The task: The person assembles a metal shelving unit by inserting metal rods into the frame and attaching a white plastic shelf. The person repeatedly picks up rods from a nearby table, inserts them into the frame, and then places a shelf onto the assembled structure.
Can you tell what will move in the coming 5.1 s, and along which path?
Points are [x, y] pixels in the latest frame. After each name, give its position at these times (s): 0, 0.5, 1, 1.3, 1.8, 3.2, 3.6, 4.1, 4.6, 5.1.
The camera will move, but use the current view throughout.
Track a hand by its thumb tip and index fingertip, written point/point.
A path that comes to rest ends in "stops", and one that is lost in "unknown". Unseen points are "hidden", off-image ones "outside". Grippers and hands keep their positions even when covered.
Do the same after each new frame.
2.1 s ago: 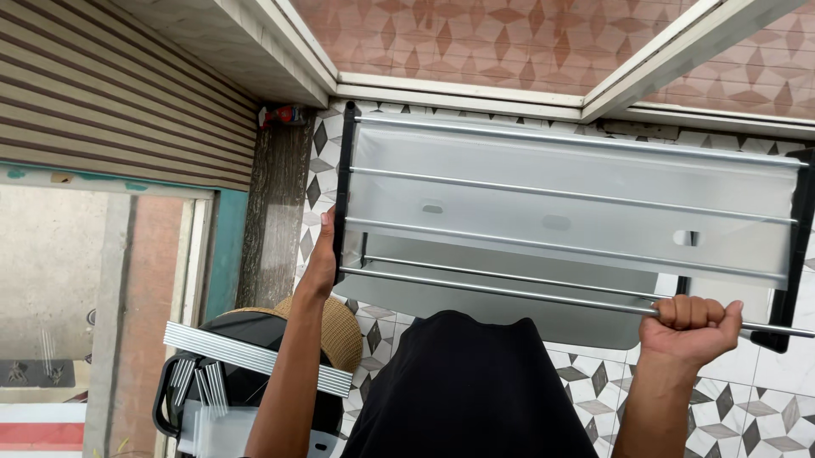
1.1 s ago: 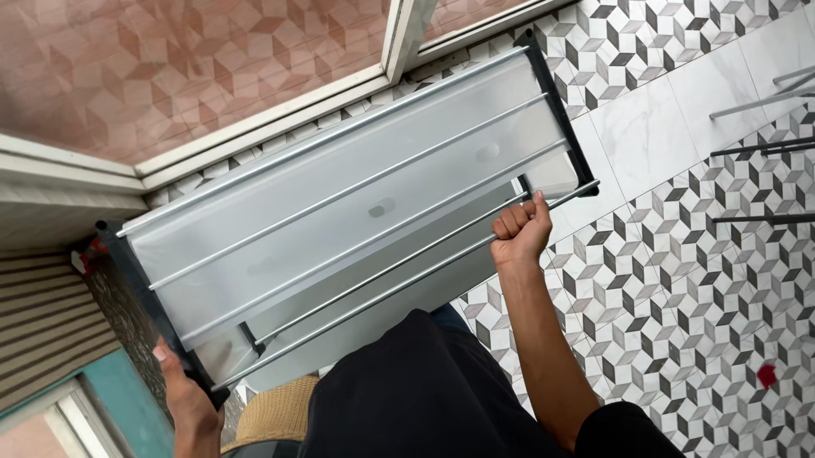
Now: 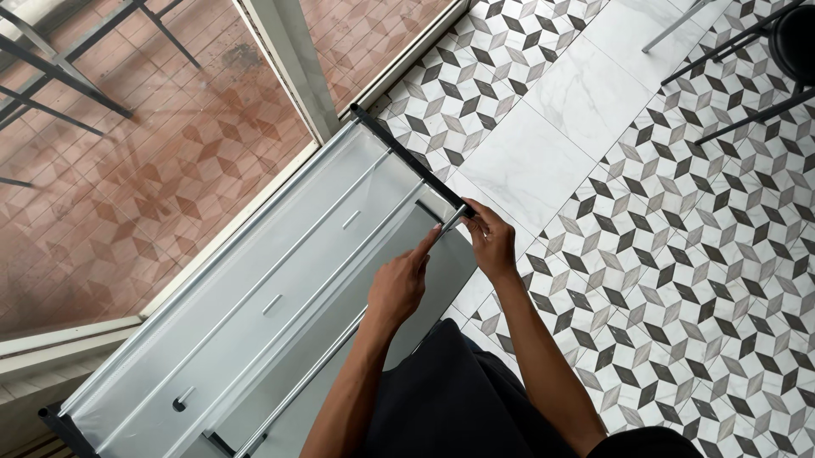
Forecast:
metal shelf rack with white plastic shelves: [274, 318] [274, 314] [279, 314] [281, 313] [285, 314] [311, 296] [306, 287] [290, 294] [296, 299] [300, 294]
long metal rod: [346, 335] [348, 332] [350, 334] [349, 334] [355, 330] [368, 333] stops
left hand: [428, 256]/[440, 219] [429, 259]/[441, 221] [434, 260]/[445, 224] [431, 256]/[441, 223] [432, 253]/[429, 242] [319, 340]/[336, 333] outside outside/[117, 454] outside [39, 451]/[68, 407]
right hand: [463, 217]/[465, 197] [468, 213]/[471, 199] [474, 211]/[477, 198] [475, 212]/[478, 199] [494, 196]/[476, 196] [454, 150]/[450, 173] [438, 158]/[435, 177] [436, 161]/[439, 179] [443, 138]/[443, 159] [402, 112]/[395, 130]

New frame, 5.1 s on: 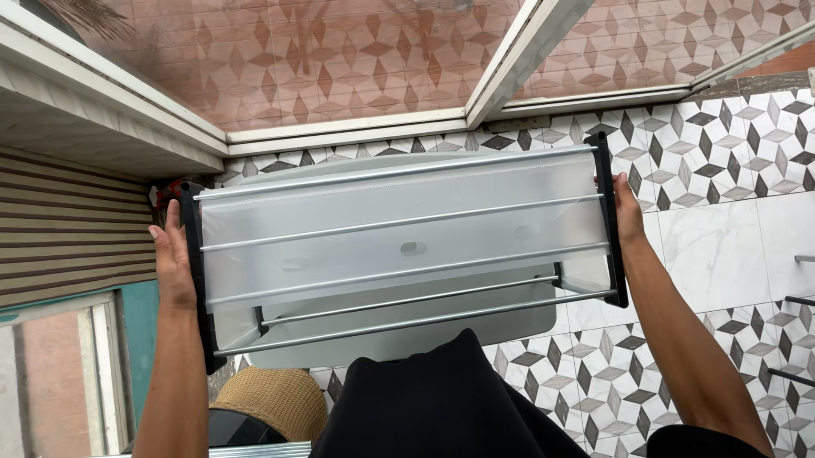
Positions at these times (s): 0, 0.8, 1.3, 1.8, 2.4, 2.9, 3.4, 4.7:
metal shelf rack with white plastic shelves: [407, 251] [423, 251] [425, 253] [422, 244] [416, 253] [417, 252] [429, 243] [445, 202]
left hand: [151, 230]/[180, 202] [149, 174]/[173, 164] [190, 129]/[192, 119] [259, 152]/[260, 147] [226, 173]/[218, 153] [196, 222]/[186, 192] [218, 302]/[200, 261] outside
right hand: [624, 173]/[597, 180] [616, 117]/[594, 128] [597, 70]/[583, 89] [529, 103]/[538, 129] [576, 57]/[577, 74] [594, 177]/[602, 148] [620, 240]/[627, 208] outside

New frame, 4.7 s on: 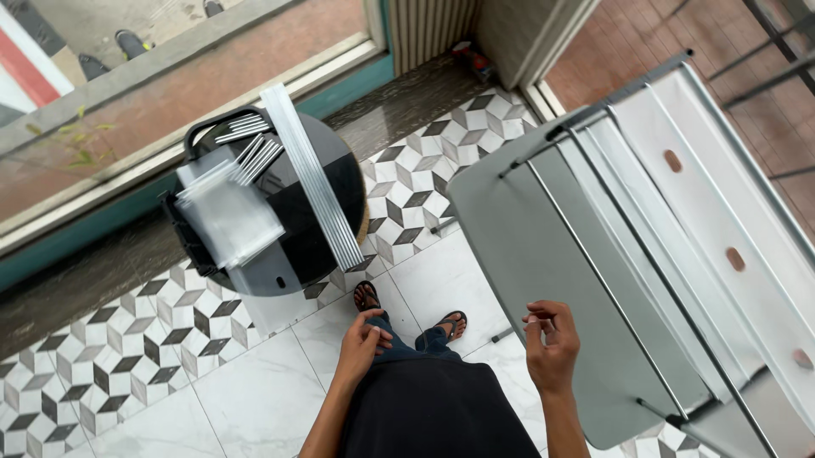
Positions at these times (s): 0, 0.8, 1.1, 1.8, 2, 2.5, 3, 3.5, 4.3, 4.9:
short metal rod: hidden [247, 190] [247, 190] [236, 194] [243, 195] [265, 208] [350, 254] [445, 425] outside outside
left hand: [375, 328]/[382, 313] [265, 344]/[274, 333] [287, 347]/[298, 338] [324, 375]/[330, 366] [322, 377]/[327, 369] [308, 351]/[314, 343] [271, 307]/[284, 301] [376, 312]/[388, 314] outside outside
right hand: [532, 318]/[531, 310] [315, 240]/[308, 238] [285, 231]/[277, 227] [255, 200]/[248, 195] [254, 201]/[251, 199] [273, 207]/[274, 206] [374, 232]/[366, 230] [477, 424]/[464, 403] outside outside

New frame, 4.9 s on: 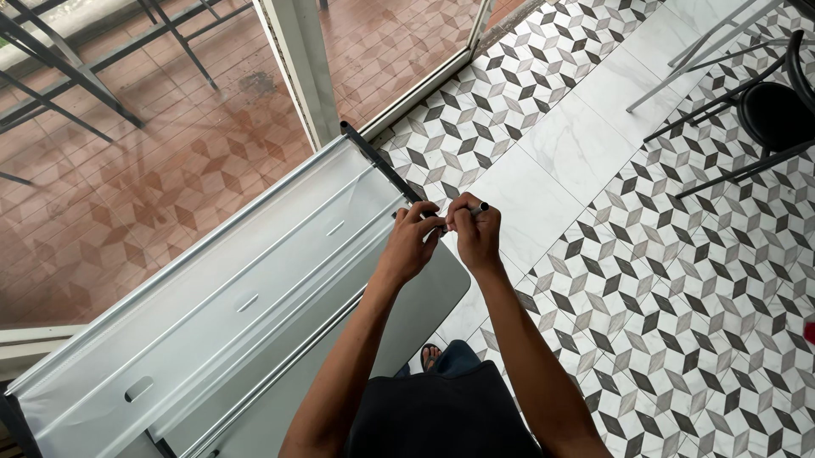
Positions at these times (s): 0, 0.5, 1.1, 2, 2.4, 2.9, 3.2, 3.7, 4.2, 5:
short metal rod: [461, 214] [466, 213] [456, 208] [508, 292] stops
left hand: [439, 234]/[445, 226] [444, 235]/[447, 221] [444, 238]/[446, 222] outside/[445, 451] outside outside outside outside outside outside
right hand: [462, 213]/[452, 223] [461, 210]/[456, 219] [450, 206]/[443, 215] [456, 424]/[445, 423] outside outside outside outside outside outside

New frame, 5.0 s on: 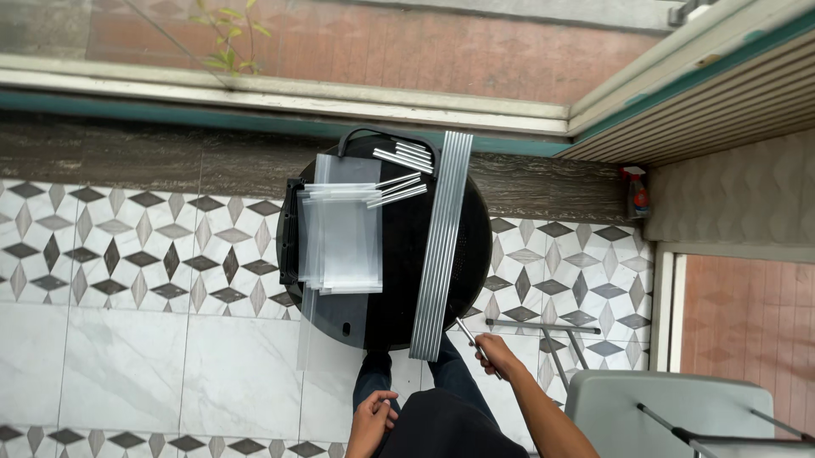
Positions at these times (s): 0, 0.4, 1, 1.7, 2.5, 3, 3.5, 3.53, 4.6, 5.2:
short metal rod: [478, 346] [513, 433] outside outside outside outside outside outside outside hidden
left hand: [387, 398]/[397, 395] [453, 373]/[464, 375] outside outside outside outside outside outside outside outside
right hand: [474, 338]/[471, 344] [524, 435]/[511, 429] outside outside outside outside outside outside outside outside

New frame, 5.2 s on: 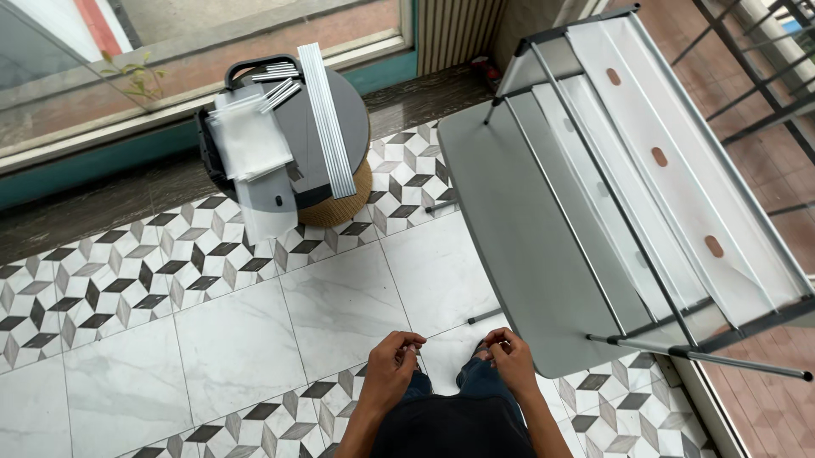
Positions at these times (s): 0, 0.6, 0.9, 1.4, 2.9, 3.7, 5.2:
short metal rod: [283, 99] [283, 99] [283, 99] [283, 99] [301, 82] [350, 62] outside
left hand: [410, 348]/[421, 342] [346, 301]/[357, 297] [346, 241]/[355, 237] [353, 185]/[360, 183] [335, 195]/[341, 195] [327, 164]/[335, 166] [468, 70]/[478, 74]
right hand: [492, 344]/[486, 342] [424, 281]/[419, 282] [416, 221]/[411, 224] [401, 160]/[398, 161] [315, 108]/[310, 101] [369, 94]/[363, 99] [545, 16]/[532, 10]

